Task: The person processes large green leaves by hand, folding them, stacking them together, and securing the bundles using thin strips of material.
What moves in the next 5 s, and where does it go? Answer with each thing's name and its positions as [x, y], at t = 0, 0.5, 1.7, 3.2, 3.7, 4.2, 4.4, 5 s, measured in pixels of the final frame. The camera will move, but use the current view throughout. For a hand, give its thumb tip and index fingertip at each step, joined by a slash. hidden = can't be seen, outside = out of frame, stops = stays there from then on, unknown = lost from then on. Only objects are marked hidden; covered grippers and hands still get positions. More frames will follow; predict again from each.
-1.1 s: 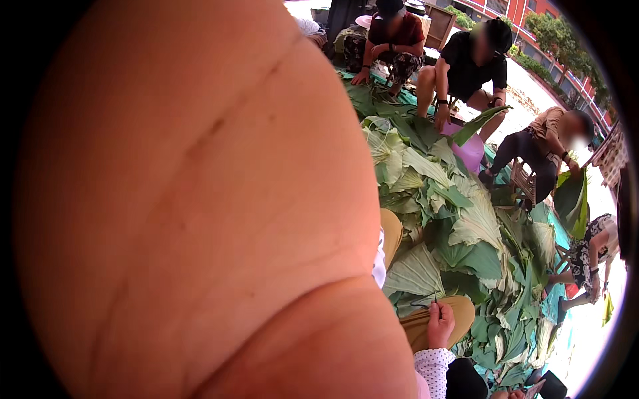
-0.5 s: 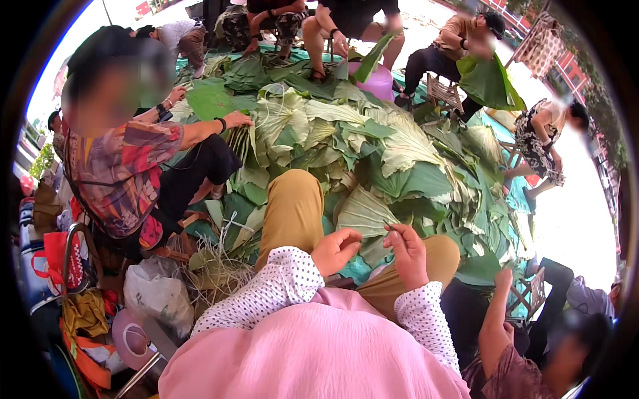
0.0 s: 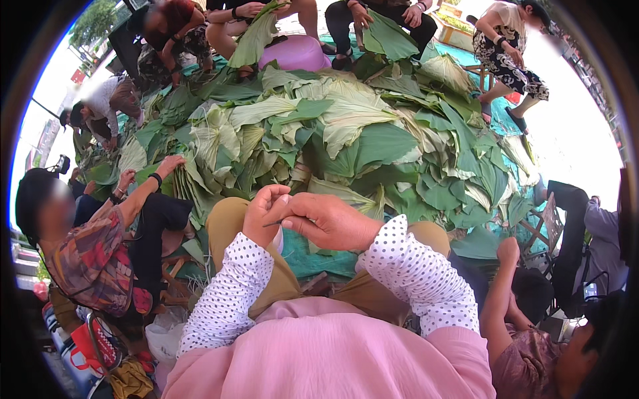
thin dark metal tool: [274, 222] [309, 149] [312, 134] hidden hidden hidden hidden hidden
folded green lotus leaf: hidden hidden [288, 159] [293, 198] [293, 201] [303, 204] [309, 205] [304, 209]
left hand: [290, 199]/[292, 192] [335, 152]/[341, 137] [282, 135]/[285, 127] [280, 155]/[286, 150] [284, 161]/[289, 153] [298, 171]/[298, 161] [301, 174]/[298, 161] [288, 178]/[291, 172]
right hand: [298, 221]/[293, 214] [322, 158]/[318, 161] [321, 138]/[314, 143] [310, 165]/[313, 164] [310, 166]/[313, 166] [311, 169]/[313, 168] [310, 167]/[313, 167] [304, 177]/[307, 175]

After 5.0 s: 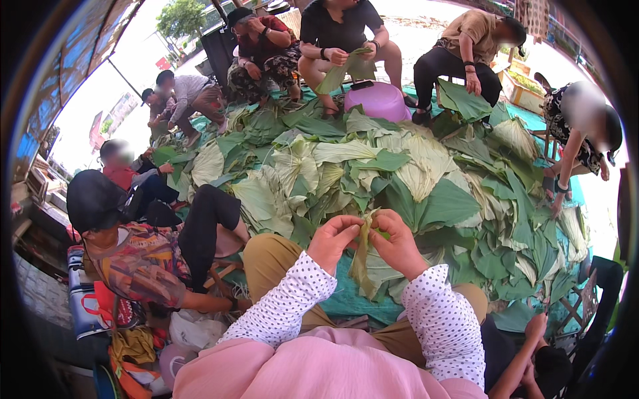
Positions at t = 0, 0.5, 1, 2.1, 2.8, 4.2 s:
thin dark metal tool: hidden hidden [364, 246] [371, 222] [397, 203] hidden
folded green lotus leaf: [363, 255] [363, 259] [361, 268] [376, 280] stops
left hand: [356, 225]/[359, 221] [358, 234]/[358, 231] [341, 231]/[344, 229] [353, 208]/[359, 205] [401, 213]/[413, 204] [362, 220]/[361, 207]
right hand: [370, 228]/[373, 226] [374, 225]/[368, 236] [382, 244]/[383, 253] [380, 235]/[376, 230] [407, 215]/[401, 201] [374, 226]/[379, 231]

